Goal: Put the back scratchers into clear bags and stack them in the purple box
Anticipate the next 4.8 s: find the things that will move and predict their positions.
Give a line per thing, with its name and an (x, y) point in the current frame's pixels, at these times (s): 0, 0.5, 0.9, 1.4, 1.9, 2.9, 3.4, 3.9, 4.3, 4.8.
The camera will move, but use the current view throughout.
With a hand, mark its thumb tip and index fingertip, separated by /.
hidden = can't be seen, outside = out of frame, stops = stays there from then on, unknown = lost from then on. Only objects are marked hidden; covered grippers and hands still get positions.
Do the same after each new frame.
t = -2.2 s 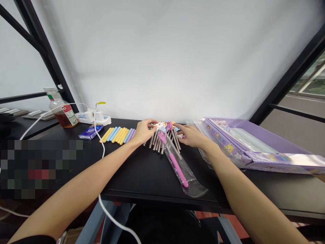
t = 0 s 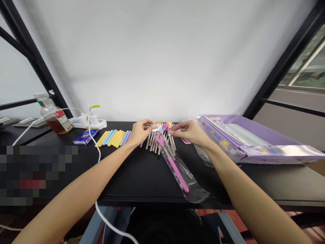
pink back scratcher in clear bag: (172, 162) (171, 161) (171, 161) (172, 163) (173, 164) (174, 167) (173, 166) (172, 165) (168, 147) (160, 129)
small pink label card: (158, 129) (160, 124) (156, 123) (158, 124) (158, 125) (157, 129) (156, 131) (156, 132) (148, 113) (134, 106)
left hand: (156, 126)/(154, 125) (155, 118)/(153, 124) (156, 118)/(154, 123) (155, 119)/(159, 121) (155, 120)/(157, 117) (155, 121)/(155, 116) (156, 121)/(155, 117) (163, 140)/(161, 122) (157, 122)/(150, 108) (156, 118)/(152, 117)

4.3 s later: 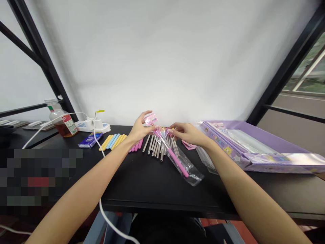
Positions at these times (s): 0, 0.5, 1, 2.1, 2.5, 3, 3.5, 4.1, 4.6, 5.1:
pink back scratcher in clear bag: (171, 152) (163, 134) (177, 124) (230, 136) (235, 137) stops
small pink label card: (151, 119) (138, 111) (149, 103) (221, 123) stops
blue telescopic back scratcher: hidden hidden hidden hidden hidden (168, 147) (169, 148) (169, 139) (173, 139) (173, 139)
left hand: (160, 127)/(153, 113) (159, 123)/(155, 122) (173, 131)/(172, 135) (228, 148)/(229, 141) (203, 132)/(202, 132) (152, 134)/(150, 136) (144, 133)/(142, 136) (143, 136)/(143, 137) (133, 135)/(134, 134) (131, 140)/(134, 134)
right hand: (169, 132)/(169, 134) (166, 142)/(173, 146) (185, 133)/(186, 136) (239, 143)/(233, 138) (220, 125)/(214, 120) (172, 142)/(174, 141) (169, 146)/(171, 142) (170, 137)/(171, 130) (169, 134)/(171, 128) (169, 133)/(171, 126)

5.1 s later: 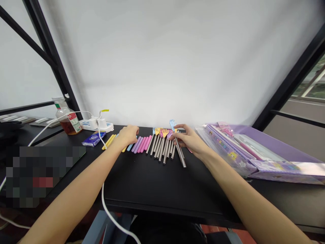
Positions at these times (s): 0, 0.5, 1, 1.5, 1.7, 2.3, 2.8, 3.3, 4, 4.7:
blue telescopic back scratcher: (177, 141) (185, 134) (193, 123) (194, 122) (194, 122) (193, 130) (192, 132) (192, 131) (186, 136) (178, 140)
light blue handle grip: hidden (161, 134) (164, 141) (164, 139) (162, 137) (157, 136) (157, 138) (158, 136) (158, 140) (156, 142)
left hand: (133, 140)/(137, 135) (162, 135)/(166, 130) (168, 143)/(173, 137) (169, 140)/(173, 135) (169, 137)/(172, 133) (168, 136)/(168, 135) (167, 139)/(166, 137) (166, 138)/(168, 134) (167, 135)/(168, 135) (146, 116)/(154, 123)
right hand: (173, 135)/(174, 128) (183, 124)/(190, 116) (193, 117)/(201, 119) (196, 116)/(203, 117) (196, 116)/(203, 117) (192, 119)/(192, 134) (187, 124)/(191, 139) (189, 123)/(193, 136) (180, 129)/(182, 143) (176, 132)/(177, 147)

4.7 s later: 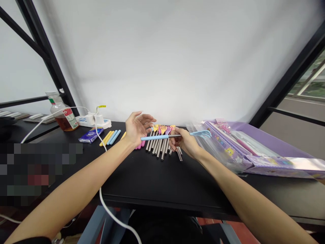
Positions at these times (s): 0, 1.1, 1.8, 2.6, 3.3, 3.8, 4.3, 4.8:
blue telescopic back scratcher: (177, 136) (183, 128) (179, 123) (181, 119) (164, 125) (168, 124) (174, 121) (175, 122)
light blue handle grip: (154, 138) (163, 129) (164, 128) (150, 125) (138, 122) (132, 127) (134, 126) (136, 126)
left hand: (145, 112)/(152, 119) (166, 131)/(166, 133) (166, 132)/(168, 126) (133, 121)/(134, 121) (160, 125)/(160, 127) (153, 125)/(152, 127) (136, 121)/(136, 122) (159, 125)/(157, 126)
right hand: (174, 128)/(175, 143) (188, 115)/(195, 132) (189, 113)/(193, 123) (234, 110)/(233, 117) (176, 124)/(180, 130) (183, 117)/(188, 125) (223, 107)/(221, 118) (202, 114)/(206, 120)

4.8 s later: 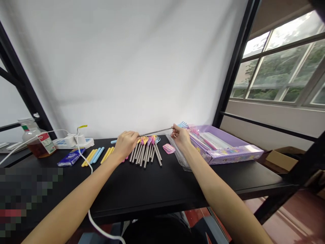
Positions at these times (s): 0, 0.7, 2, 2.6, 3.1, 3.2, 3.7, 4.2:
light blue handle grip: (118, 141) hidden hidden hidden (144, 141) (145, 141) (145, 139) (145, 146)
long clear plastic bag: hidden hidden hidden hidden (185, 149) (185, 150) (179, 143) (157, 144)
left hand: (139, 137)/(139, 139) (115, 133)/(115, 135) (113, 133)/(112, 134) (149, 138)/(147, 138) (144, 142)/(144, 140) (144, 143)/(144, 141) (148, 138)/(150, 143) (150, 138)/(154, 141)
right hand: (173, 123)/(176, 127) (199, 117)/(199, 122) (209, 120)/(207, 127) (154, 128)/(158, 139) (178, 134)/(178, 133) (182, 140)/(181, 137) (172, 133)/(170, 132) (146, 148)/(147, 151)

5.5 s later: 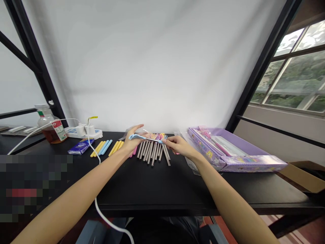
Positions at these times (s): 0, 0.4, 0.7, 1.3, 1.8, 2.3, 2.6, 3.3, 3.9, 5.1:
blue telescopic back scratcher: (147, 138) (160, 139) (163, 141) (164, 137) (161, 135) (159, 131) (150, 135) (144, 129) (141, 130) (157, 158)
light blue handle grip: (159, 141) (171, 141) (173, 141) (176, 138) (170, 139) (168, 135) (161, 139) (154, 140) (151, 139) (164, 172)
long clear plastic bag: (145, 136) (147, 137) (147, 138) (146, 135) (146, 132) (147, 127) (146, 133) (143, 128) (143, 132) (159, 160)
left hand: (150, 135)/(145, 125) (148, 132)/(145, 128) (148, 130)/(145, 129) (149, 132)/(148, 129) (150, 128)/(150, 133) (145, 125)/(147, 137) (157, 133)/(158, 136) (159, 138)/(161, 141) (155, 133)/(156, 134) (158, 145)/(145, 126)
right hand: (161, 140)/(170, 148) (171, 138)/(181, 145) (172, 137)/(181, 148) (170, 138)/(175, 142) (168, 137)/(172, 137) (170, 135)/(174, 134) (163, 139)/(168, 137) (160, 151)/(170, 142) (166, 150)/(164, 147) (174, 138)/(179, 144)

